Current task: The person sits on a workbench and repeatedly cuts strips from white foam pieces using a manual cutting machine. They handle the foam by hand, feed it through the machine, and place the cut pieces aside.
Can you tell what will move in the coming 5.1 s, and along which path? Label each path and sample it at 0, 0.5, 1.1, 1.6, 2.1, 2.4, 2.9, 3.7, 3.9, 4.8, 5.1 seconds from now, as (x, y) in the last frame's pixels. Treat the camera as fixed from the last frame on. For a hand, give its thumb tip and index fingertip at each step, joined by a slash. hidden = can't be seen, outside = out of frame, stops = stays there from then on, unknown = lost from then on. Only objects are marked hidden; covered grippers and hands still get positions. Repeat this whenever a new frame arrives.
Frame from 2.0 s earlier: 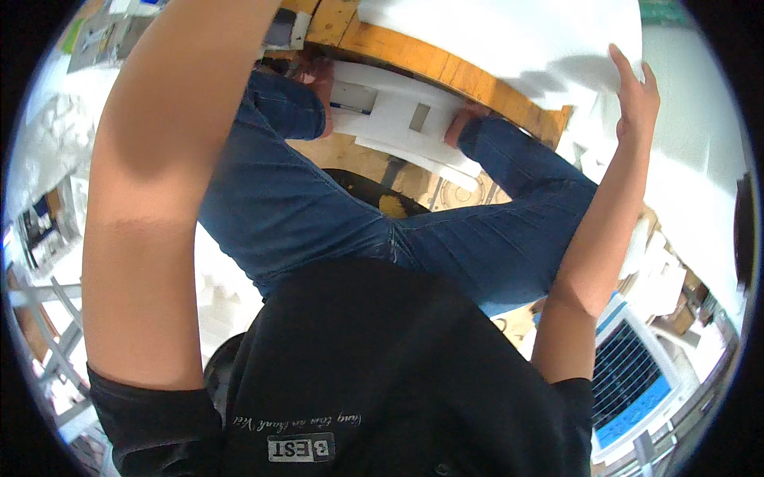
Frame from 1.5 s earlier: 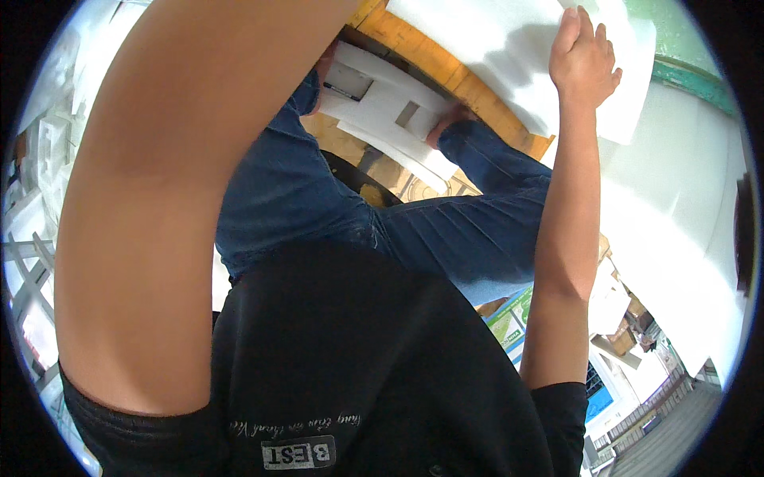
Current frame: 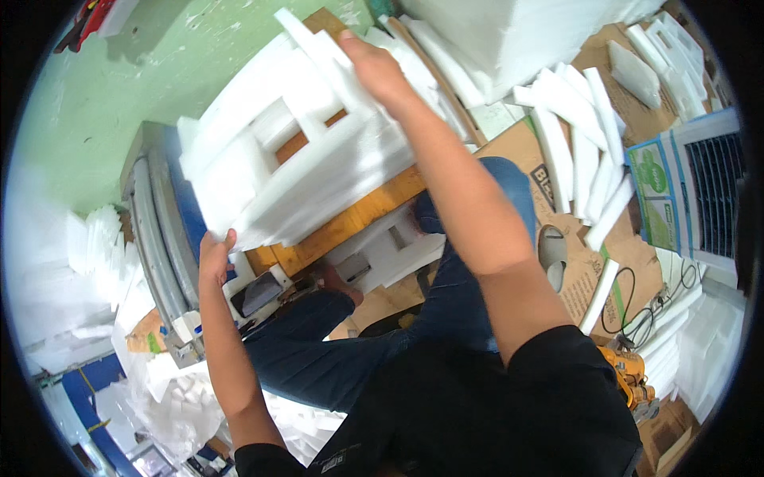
white foam frame with cutouts: (286, 134) (277, 136) (281, 143) (278, 159) (275, 166) (265, 162) (264, 170) (266, 168) (271, 170) (252, 175) (259, 163)
long white foam strip: (236, 98) (234, 97) (219, 128) (231, 124) (245, 120) (231, 130) (225, 139) (236, 135) (239, 131) (222, 155) (219, 132)
left hand: (234, 225)/(224, 225) (238, 229)/(227, 228) (240, 230)/(229, 228) (246, 219)/(235, 213) (247, 210)/(234, 222) (246, 201)/(242, 204) (246, 197)/(244, 194) (201, 209)/(225, 201) (221, 217)/(228, 211) (242, 210)/(220, 222) (249, 207)/(227, 216)
right hand: (342, 36)/(351, 45) (345, 122)/(368, 77) (347, 133)/(373, 85) (352, 121)/(373, 74) (288, 150)/(289, 120) (290, 140)/(296, 115) (253, 179)/(265, 157) (255, 178)/(268, 157) (256, 181)/(269, 158) (254, 181)/(270, 162) (263, 178)/(273, 164)

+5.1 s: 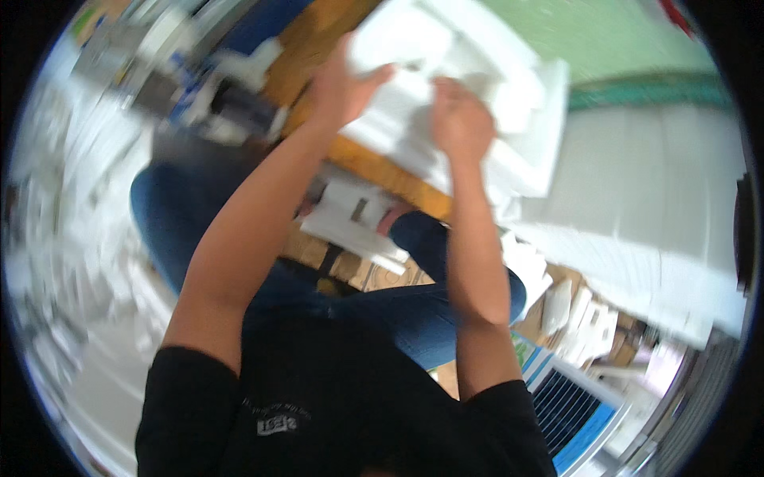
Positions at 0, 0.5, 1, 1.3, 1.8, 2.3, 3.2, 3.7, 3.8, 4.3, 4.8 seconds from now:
white foam frame with cutouts: (454, 78) (475, 90) (483, 94) (482, 98) (467, 98) (451, 91) (449, 79) (451, 97) stops
long white foam strip: (489, 33) (499, 46) (501, 48) (505, 53) (506, 55) (506, 57) (472, 39) (476, 57) (478, 57) (497, 62) (513, 67)
left hand: (392, 70)/(352, 37) (370, 65)/(338, 37) (353, 57)/(335, 37) (348, 56)/(330, 37) (359, 63)/(332, 41) (385, 67)/(350, 38) (399, 55)/(350, 29) (396, 54)/(350, 31) (396, 55)/(350, 31) (386, 57)/(345, 38) (298, 38)/(326, 44)
right hand: (439, 85)/(445, 88) (513, 165)/(557, 180) (510, 163)/(522, 169) (509, 163)/(522, 169) (515, 166)/(525, 168) (503, 109)/(526, 91) (497, 97)/(503, 88) (438, 67)/(454, 53) (438, 66)/(456, 52) (471, 88)/(504, 73) (539, 168)/(532, 169)

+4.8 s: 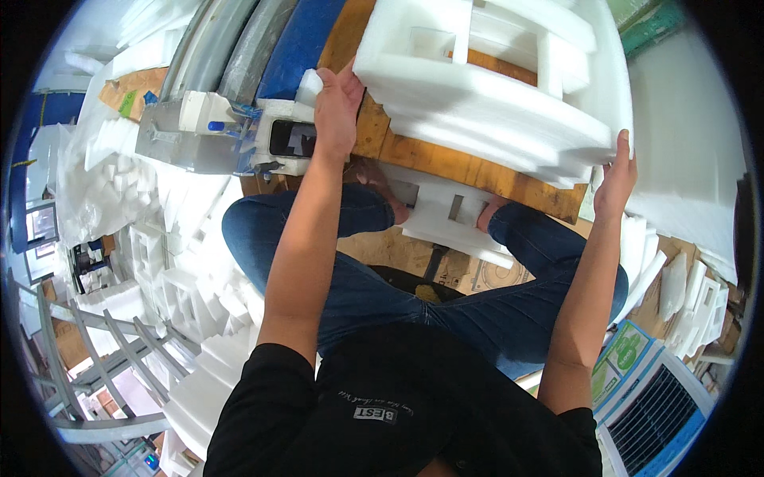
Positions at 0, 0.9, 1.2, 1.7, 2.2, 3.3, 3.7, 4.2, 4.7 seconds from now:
white foam frame with cutouts: (495, 72) (481, 57) (478, 46) (487, 46) (484, 48) (478, 2) outside outside outside
long white foam strip: (549, 17) outside outside outside outside outside (594, 3) (629, 21) (673, 99)
left hand: (316, 68)/(357, 58) (382, 118)/(379, 112) (388, 90)/(373, 72) (417, 107)/(393, 77) (407, 106)/(389, 79) outside unknown
right hand: (624, 131)/(619, 133) (651, 144)/(639, 128) (655, 149)/(644, 132) (657, 155)/(638, 134) (657, 156)/(639, 136) (542, 159)/(556, 134) (456, 111)/(443, 102) (539, 69)/(597, 95) (641, 75)/(665, 95)

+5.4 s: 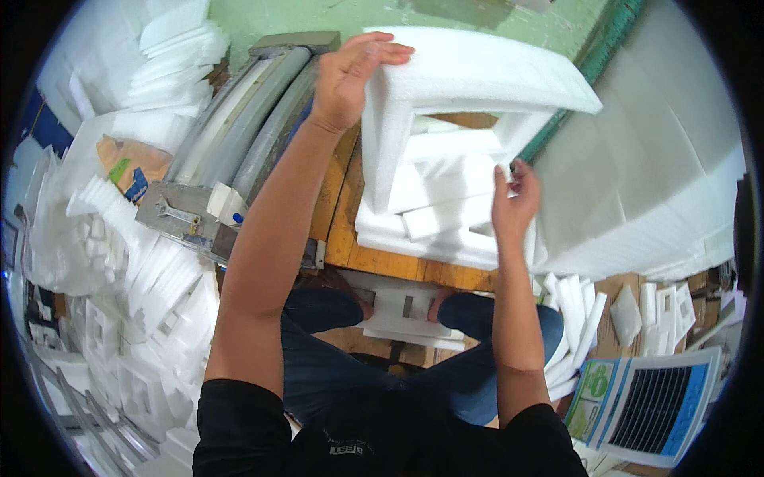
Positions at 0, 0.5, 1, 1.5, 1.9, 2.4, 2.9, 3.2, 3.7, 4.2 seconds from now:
white foam frame with cutouts: (460, 113) (437, 96) (423, 88) (423, 96) (433, 80) (428, 71) (450, 74) (450, 79) (455, 76) (439, 83)
left hand: (378, 48)/(405, 57) (403, 60)/(395, 41) (418, 73)/(376, 29) (409, 63)/(387, 27) (415, 58)/(376, 39) (401, 61)/(379, 41) (399, 64)/(384, 38) (404, 68)/(392, 48) (406, 66)/(396, 52) (407, 58)/(392, 44)
right hand: (496, 174)/(518, 165) (393, 33)/(401, 30) (416, 69)/(398, 29) (404, 74)/(410, 35) (382, 121)/(417, 64) (390, 110)/(405, 74) (386, 107)/(400, 74) (388, 103)/(406, 71) (394, 101)/(412, 70) (389, 97)/(410, 65)

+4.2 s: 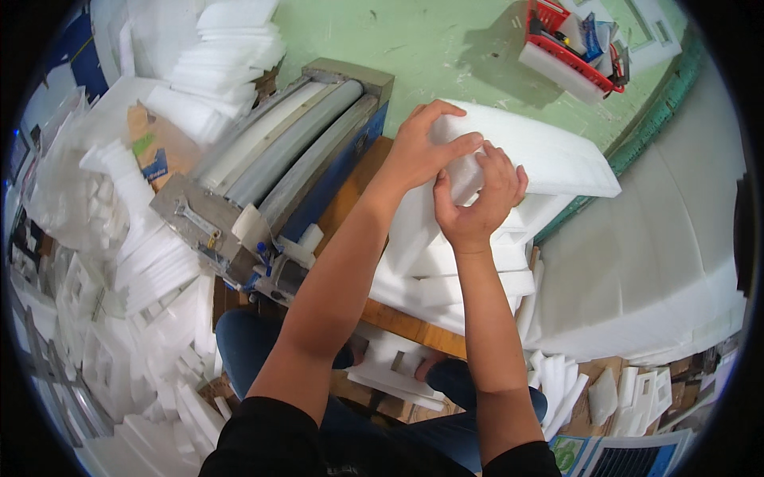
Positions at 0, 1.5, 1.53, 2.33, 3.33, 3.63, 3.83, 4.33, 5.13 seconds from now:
white foam frame with cutouts: (495, 173) (496, 186) (491, 185) (499, 290) (505, 292) (513, 250) (533, 196) (525, 207) (443, 229)
long white foam strip: (475, 287) (475, 287) (475, 287) (475, 287) (475, 287) (475, 287) (475, 287) (475, 287) (443, 319)
left hand: (472, 140)/(458, 118) (425, 177)/(424, 141) (422, 184)/(421, 146) (446, 330)/(457, 282) (458, 316)/(476, 274) (465, 302)/(453, 187) (364, 243)/(326, 181) (394, 268)/(394, 222) (354, 224)/(365, 230)
right hand: (445, 174)/(476, 152) (446, 262)/(469, 235) (462, 264)/(482, 240) (499, 364)/(508, 259) (501, 349)/(500, 248) (517, 324)/(537, 201) (598, 235)/(625, 124) (672, 182)/(657, 175) (475, 356)/(486, 322)

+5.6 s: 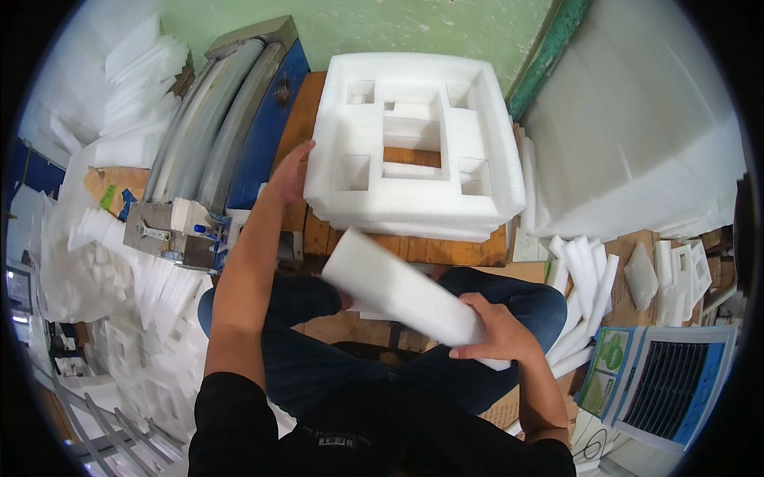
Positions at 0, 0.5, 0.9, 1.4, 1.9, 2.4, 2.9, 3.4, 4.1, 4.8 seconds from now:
long white foam strip: (412, 298) (272, 187) (188, 145) (191, 139) (184, 125) (188, 98) (213, 104) (215, 121) (201, 139) (192, 126)
left hand: (313, 145)/(322, 147) (322, 189)/(327, 172) (296, 154)/(298, 147) (305, 163)/(301, 156) (310, 163)/(308, 158) (312, 166)/(311, 159) (332, 182)/(333, 187) (334, 190)/(337, 192) (331, 195)/(337, 193) (325, 199)/(335, 198)
right hand: (455, 353)/(461, 301) (384, 253)/(383, 201) (312, 131)/(285, 101) (256, 122)/(229, 109) (194, 129)/(178, 118) (182, 109)/(178, 94) (251, 77)/(259, 82) (269, 97)/(264, 77) (246, 124)/(222, 114) (197, 130)/(182, 121)

